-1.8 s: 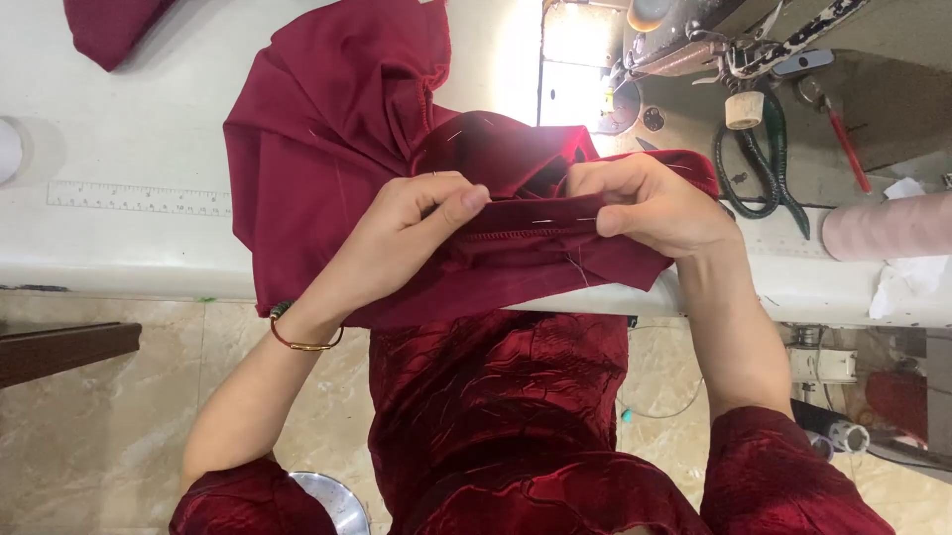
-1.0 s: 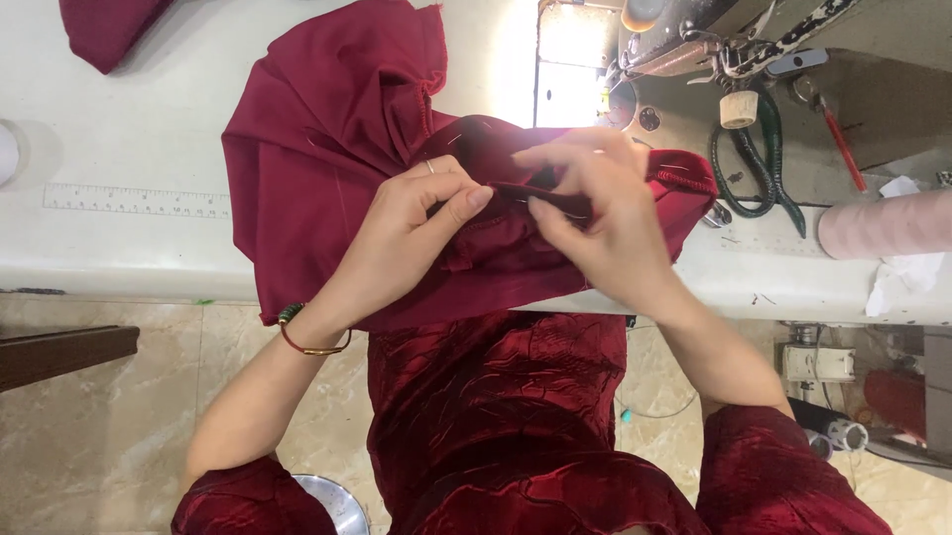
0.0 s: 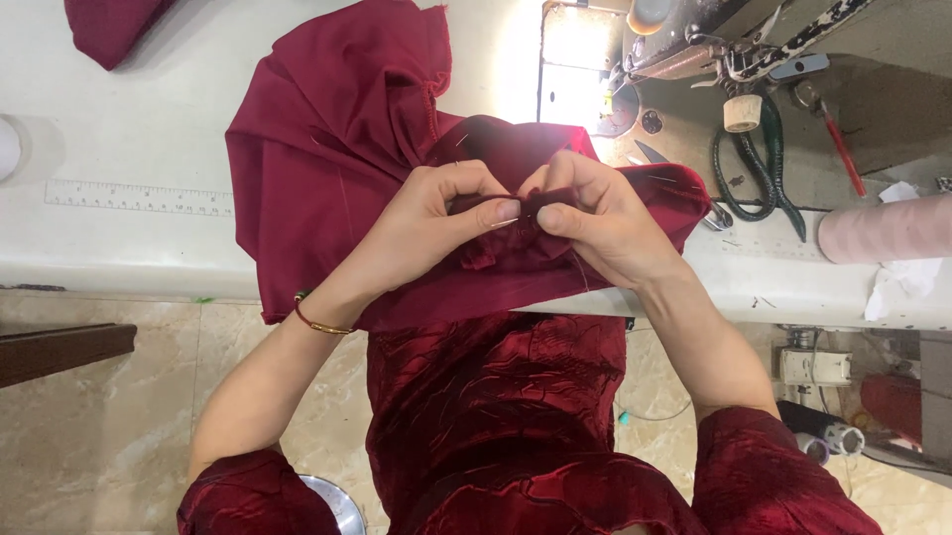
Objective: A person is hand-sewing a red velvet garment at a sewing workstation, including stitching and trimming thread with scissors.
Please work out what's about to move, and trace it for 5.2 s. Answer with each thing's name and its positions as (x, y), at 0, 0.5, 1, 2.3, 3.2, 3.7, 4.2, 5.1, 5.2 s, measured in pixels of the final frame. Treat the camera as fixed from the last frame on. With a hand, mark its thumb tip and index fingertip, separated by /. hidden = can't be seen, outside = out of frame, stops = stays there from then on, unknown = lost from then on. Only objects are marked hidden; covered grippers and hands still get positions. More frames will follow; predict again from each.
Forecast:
hand-sewing needle with thread: (513, 220) (526, 199) (534, 195) (530, 190) (524, 206) (525, 200) (529, 199) (540, 203) (540, 203)
left hand: (516, 210)/(518, 219) (483, 184)/(491, 202) (485, 199)/(482, 188) (496, 201)/(498, 199) (508, 193)/(506, 203) (489, 232)/(485, 211) (480, 195)/(484, 206) (487, 229)/(487, 184) (489, 230)/(489, 181)
right hand: (535, 217)/(555, 217) (549, 196)/(542, 181) (559, 194)/(565, 190) (541, 191)/(558, 195) (549, 219)/(524, 190) (558, 191)/(566, 195) (560, 188)/(567, 193) (545, 201)/(567, 200) (543, 205)/(567, 202)

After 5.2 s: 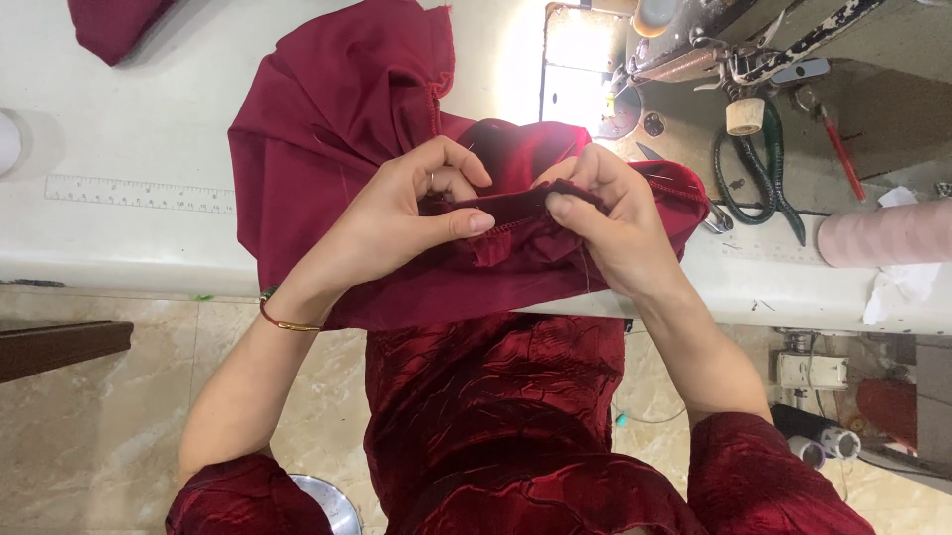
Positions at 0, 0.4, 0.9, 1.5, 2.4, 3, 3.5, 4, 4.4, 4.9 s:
red velvet garment: (416, 146) (425, 151) (417, 159) (419, 165) (438, 188) (428, 188) (400, 143) (344, 99) (362, 152) (362, 152)
hand-sewing needle with thread: (541, 204) (534, 207) (531, 196) (522, 194) hidden hidden hidden hidden (644, 304) (668, 317)
left hand: (490, 230)/(491, 182) (505, 219)/(511, 212) (526, 181)/(530, 192) (522, 180)/(515, 192) (398, 146)/(404, 154) (210, 103)/(140, 71) unknown
right hand: (544, 206)/(568, 203) (547, 207)/(563, 204) (527, 201)/(552, 180) (533, 202)/(519, 194) (873, 348)/(883, 301) (752, 265)/(757, 256) (722, 115)/(757, 131) (714, 226)/(705, 227) (660, 313)/(663, 315) (673, 318)/(677, 324)

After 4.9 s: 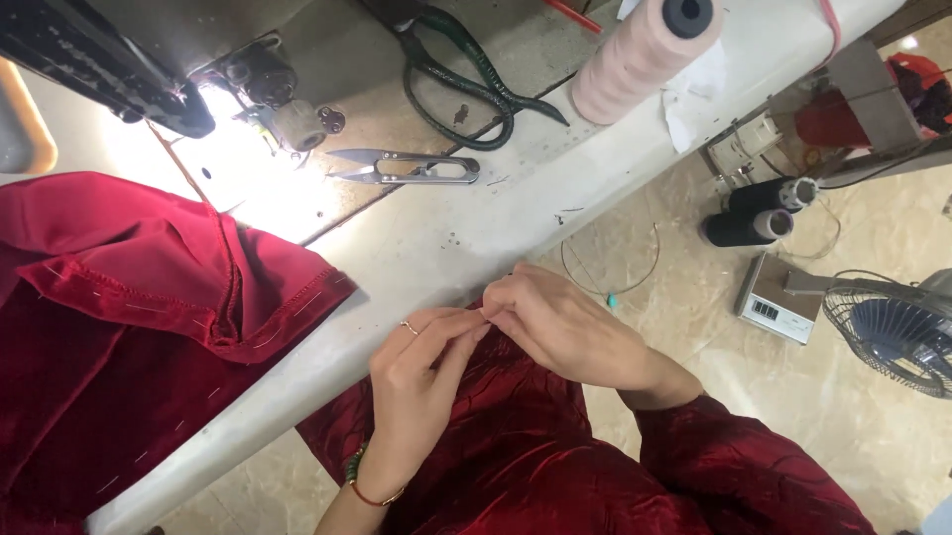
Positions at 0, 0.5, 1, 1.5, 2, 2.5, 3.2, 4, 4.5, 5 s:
hand-sewing needle with thread: (486, 315) (456, 342) (383, 357) (293, 375) (302, 370) (283, 366) (433, 310) (261, 303) (276, 286) (282, 291)
left hand: (480, 328)/(484, 319) (448, 346)/(451, 345) (373, 356)/(372, 361) (279, 378)/(278, 380) (285, 370)/(286, 370) (274, 374)/(278, 374) (427, 317)/(429, 305) (249, 310)/(255, 310) (261, 299)/(274, 293) (274, 303)/(282, 298)
right hand: (493, 311)/(500, 315) (444, 280)/(430, 259) (516, 251)/(520, 246) (412, 288)/(419, 285) (386, 304)/(374, 281) (498, 259)/(501, 261) (436, 293)/(435, 276) (272, 294)/(258, 300) (313, 259)/(321, 257) (295, 286)/(304, 284)

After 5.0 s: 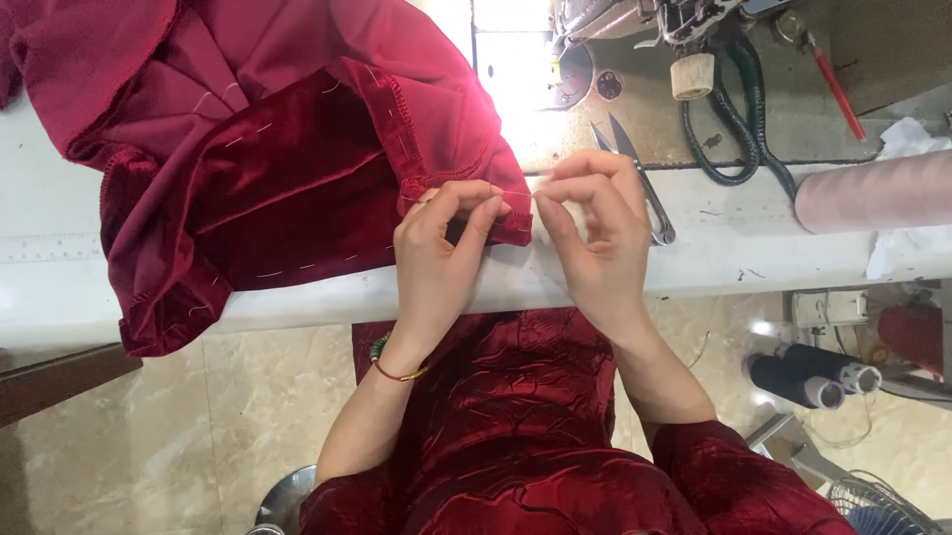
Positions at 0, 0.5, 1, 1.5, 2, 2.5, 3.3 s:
left hand: (498, 198)/(503, 198) (495, 199)/(502, 201) (509, 212)/(501, 162) (511, 207)/(516, 209) stops
right hand: (538, 191)/(538, 194) (568, 256)/(563, 251) (549, 179)/(535, 183) (515, 214)/(512, 204) (521, 212)/(519, 204) (518, 208)/(515, 196) (512, 211)/(510, 206)

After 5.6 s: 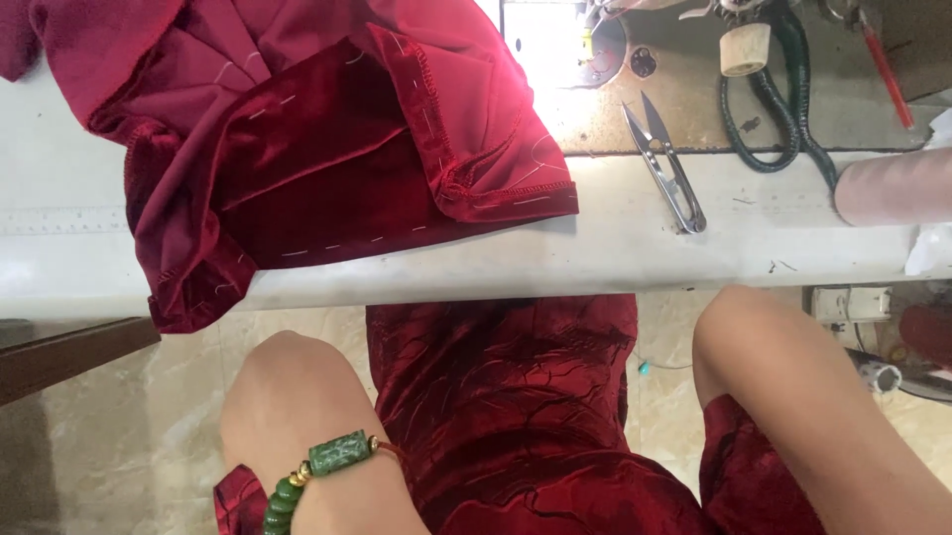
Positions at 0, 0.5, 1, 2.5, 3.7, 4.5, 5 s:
silver thread snips: (665, 165) (665, 165) (665, 165) (665, 165) hidden (704, 167) outside
hand-sewing needle with thread: hidden hidden hidden (559, 173) outside (741, 260) (582, 255)

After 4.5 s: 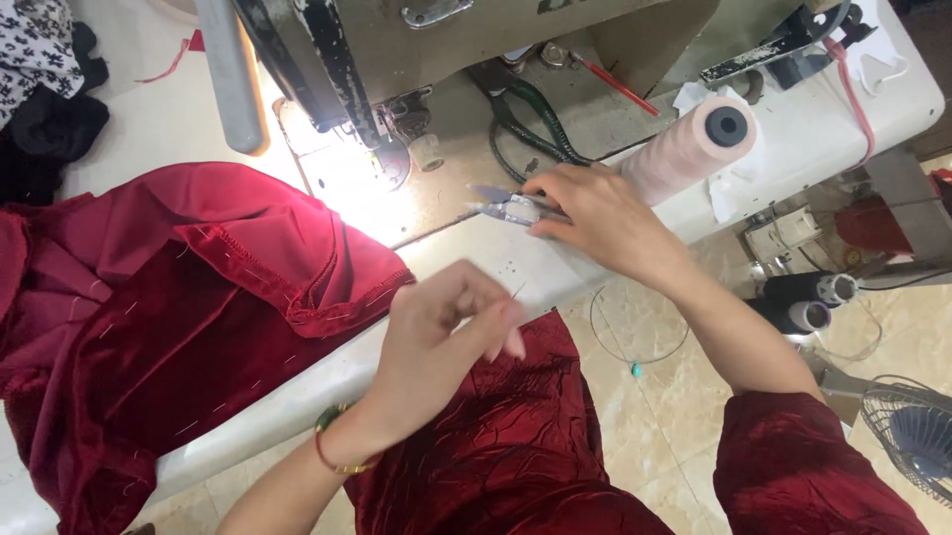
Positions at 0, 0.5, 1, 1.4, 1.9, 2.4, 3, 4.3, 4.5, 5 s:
silver thread snips: (521, 208) (644, 121) (731, 168) (670, 262) (627, 286) (488, 242) (456, 193) (456, 193) (456, 193) (441, 199)
hand-sewing needle with thread: (518, 293) (431, 327) (394, 298) (372, 323) (389, 352) (379, 351) (412, 337) hidden hidden (196, 418)
left hand: (520, 304)/(511, 323) (430, 331)/(428, 354) (382, 295)/(381, 317) (361, 324)/(358, 341) (377, 349)/(375, 368) (362, 348)/(358, 359) (393, 330)/(389, 347) unknown
right hand: (533, 230)/(532, 200) (614, 150)/(623, 150) (731, 165)/(710, 178) (672, 261)/(662, 263) (629, 283)/(619, 279) (499, 250)/(482, 246) (684, 208)/(722, 137) (587, 134)/(587, 129) (503, 194)/(491, 180) (460, 187)/(471, 191)

